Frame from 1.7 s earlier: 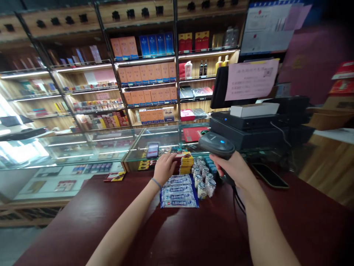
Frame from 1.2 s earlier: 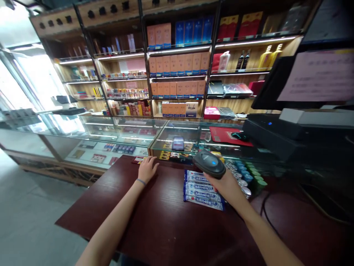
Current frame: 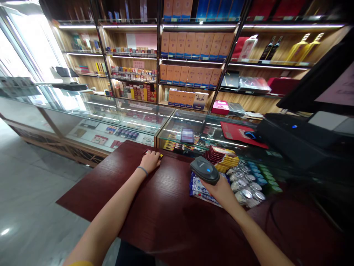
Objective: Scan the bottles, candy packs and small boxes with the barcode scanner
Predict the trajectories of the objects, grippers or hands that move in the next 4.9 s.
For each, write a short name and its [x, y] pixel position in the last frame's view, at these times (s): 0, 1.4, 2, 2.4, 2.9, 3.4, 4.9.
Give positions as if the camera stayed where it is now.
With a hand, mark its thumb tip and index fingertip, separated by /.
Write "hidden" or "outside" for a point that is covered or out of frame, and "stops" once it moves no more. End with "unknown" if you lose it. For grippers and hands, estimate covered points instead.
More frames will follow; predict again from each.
gray handheld barcode scanner: [205, 171] [210, 186] [215, 182] [241, 177] [299, 181] [308, 183] [258, 178]
small red and yellow box: [155, 154] [180, 159] [181, 160] [181, 159] [224, 145] [235, 152] [226, 151]
left hand: [160, 161]/[159, 157] [172, 160]/[169, 153] [173, 161]/[170, 153] [180, 160]/[175, 153] [221, 148]/[226, 144] [234, 156]/[244, 155] [183, 176]/[190, 171]
right hand: [200, 179]/[200, 170] [208, 196]/[212, 179] [213, 192]/[215, 182] [235, 184]/[239, 176] [282, 182]/[286, 187] [292, 183]/[293, 188] [248, 187]/[249, 188]

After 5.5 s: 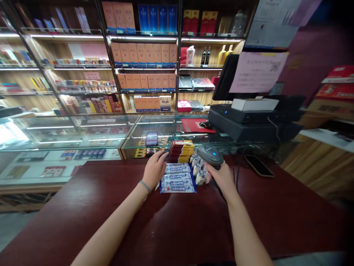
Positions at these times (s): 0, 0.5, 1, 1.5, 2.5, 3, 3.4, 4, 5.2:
gray handheld barcode scanner: [210, 156] [218, 155] [214, 154] [168, 177] [169, 179] [171, 179] [172, 179] [195, 160] [222, 154]
small red and yellow box: [182, 143] [185, 142] [172, 145] [133, 165] [118, 157] [112, 165] stops
left hand: [165, 163]/[169, 153] [188, 150]/[192, 143] [167, 150]/[167, 147] [132, 167]/[129, 167] [114, 164]/[116, 161] [113, 169]/[117, 169] [114, 168]/[117, 166] [138, 157]/[141, 151] [180, 153]/[184, 149]
right hand: [205, 163]/[208, 168] [211, 160]/[213, 168] [204, 160]/[207, 168] [168, 187]/[166, 175] [168, 189]/[167, 173] [168, 187]/[169, 174] [169, 186]/[170, 173] [190, 168]/[191, 168] [214, 160]/[218, 170]

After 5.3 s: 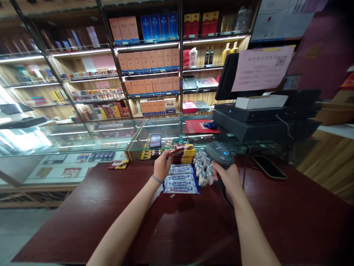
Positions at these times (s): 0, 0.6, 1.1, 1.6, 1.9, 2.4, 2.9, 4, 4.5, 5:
gray handheld barcode scanner: [220, 155] [172, 180] [173, 182] [174, 179] [175, 178] [177, 178] [180, 172] [220, 154] [214, 156] [175, 176]
small red and yellow box: [176, 151] [142, 163] [141, 164] [119, 156] [119, 162] stops
small red and yellow box: hidden [182, 147] [182, 147] [182, 147] [182, 147] [182, 147] [182, 147] [188, 147] [168, 153] [143, 164]
left hand: [172, 156]/[173, 151] [138, 166]/[135, 167] [138, 165]/[135, 167] [118, 159]/[116, 158] [116, 166]/[119, 164] [122, 168]/[122, 165] [125, 168]/[126, 162] [190, 154]/[194, 149] [164, 157]/[163, 151] [141, 167]/[138, 167]
right hand: [211, 161]/[216, 172] [173, 189]/[172, 176] [173, 192]/[173, 178] [173, 188]/[173, 176] [172, 186]/[174, 176] [174, 185]/[175, 174] [177, 180]/[178, 171] [213, 160]/[218, 167] [206, 162]/[210, 172] [173, 185]/[175, 173]

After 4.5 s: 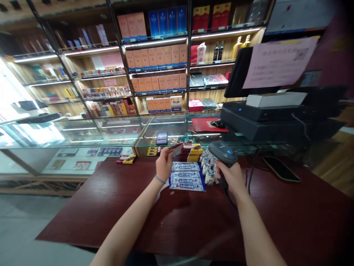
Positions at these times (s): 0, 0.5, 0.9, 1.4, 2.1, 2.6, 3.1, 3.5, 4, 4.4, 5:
gray handheld barcode scanner: [223, 154] [182, 172] [179, 177] [179, 175] [180, 176] [181, 175] [184, 172] [204, 158] [226, 154] [227, 153] [213, 156]
small red and yellow box: [175, 149] [150, 160] [150, 160] [145, 159] [126, 157] [127, 157] [129, 156] [126, 157] stops
small red and yellow box: [192, 146] [192, 146] [192, 146] [192, 146] [192, 146] [192, 146] [192, 146] [192, 146] [192, 146] [193, 147] [161, 153]
left hand: [171, 153]/[171, 148] [148, 162]/[145, 163] [147, 163]/[145, 163] [143, 161]/[141, 163] [123, 161]/[127, 160] [129, 162]/[132, 160] [128, 163]/[133, 159] [150, 151]/[152, 148] [192, 153]/[198, 146] [196, 153]/[199, 150] [159, 156]/[155, 156]
right hand: [214, 160]/[218, 170] [180, 181]/[182, 170] [179, 188]/[177, 174] [178, 183]/[179, 175] [177, 184]/[178, 174] [178, 182]/[180, 173] [180, 178]/[182, 171] [198, 166]/[203, 162] [218, 160]/[225, 163] [220, 159]/[226, 165] [204, 162]/[208, 168]

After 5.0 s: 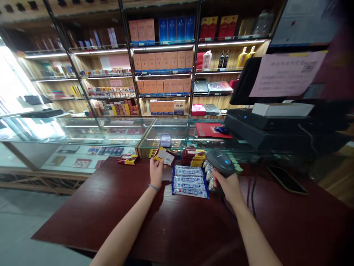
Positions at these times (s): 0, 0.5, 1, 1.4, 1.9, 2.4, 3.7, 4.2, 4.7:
gray handheld barcode scanner: [221, 163] [181, 184] [182, 183] [186, 179] [188, 177] [189, 177] [228, 162] [238, 161] [231, 161]
small red and yellow box: [165, 156] [154, 161] [154, 161] [153, 157] [131, 155] [130, 157] stops
small red and yellow box: [194, 152] [194, 152] [194, 152] [194, 152] [194, 152] [194, 152] [194, 152] [198, 153] [179, 153]
left hand: [164, 160]/[159, 158] [152, 164]/[149, 164] [152, 164]/[149, 164] [151, 159]/[149, 157] [126, 159]/[131, 156] [128, 163]/[132, 160] [184, 157]/[187, 150] [202, 162]/[206, 155] [179, 157]/[177, 153]
right hand: [211, 168]/[214, 174] [181, 194]/[181, 178] [183, 193]/[181, 180] [185, 187]/[185, 176] [185, 185]/[187, 175] [186, 183]/[189, 175] [221, 168]/[226, 173] [230, 167]/[236, 173] [222, 167]/[227, 177]

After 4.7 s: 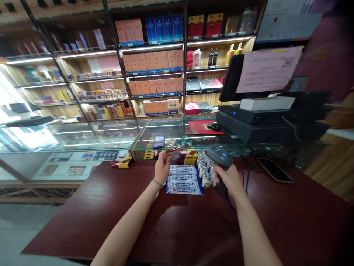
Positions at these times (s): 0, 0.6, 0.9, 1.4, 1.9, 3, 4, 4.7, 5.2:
gray handheld barcode scanner: [219, 157] [182, 174] [175, 184] [177, 181] [179, 179] [181, 176] [224, 157] [220, 158] [184, 172]
small red and yellow box: [172, 152] [147, 165] [146, 165] [145, 165] [123, 158] stops
small red and yellow box: [190, 152] [190, 152] [190, 152] [190, 152] [190, 152] [190, 152] [190, 152] [170, 152] [150, 162]
left hand: [170, 157]/[168, 153] [144, 167]/[142, 167] [142, 167]/[141, 167] [142, 167]/[140, 168] [122, 163]/[120, 163] [121, 167]/[126, 162] [188, 159]/[193, 151] [169, 157]/[168, 154] [148, 164]/[145, 164]
right hand: [211, 164]/[216, 173] [179, 183]/[182, 171] [176, 193]/[172, 178] [177, 190]/[177, 179] [176, 187]/[177, 178] [177, 184]/[180, 175] [217, 164]/[223, 172] [212, 164]/[216, 173] [182, 181]/[183, 170]

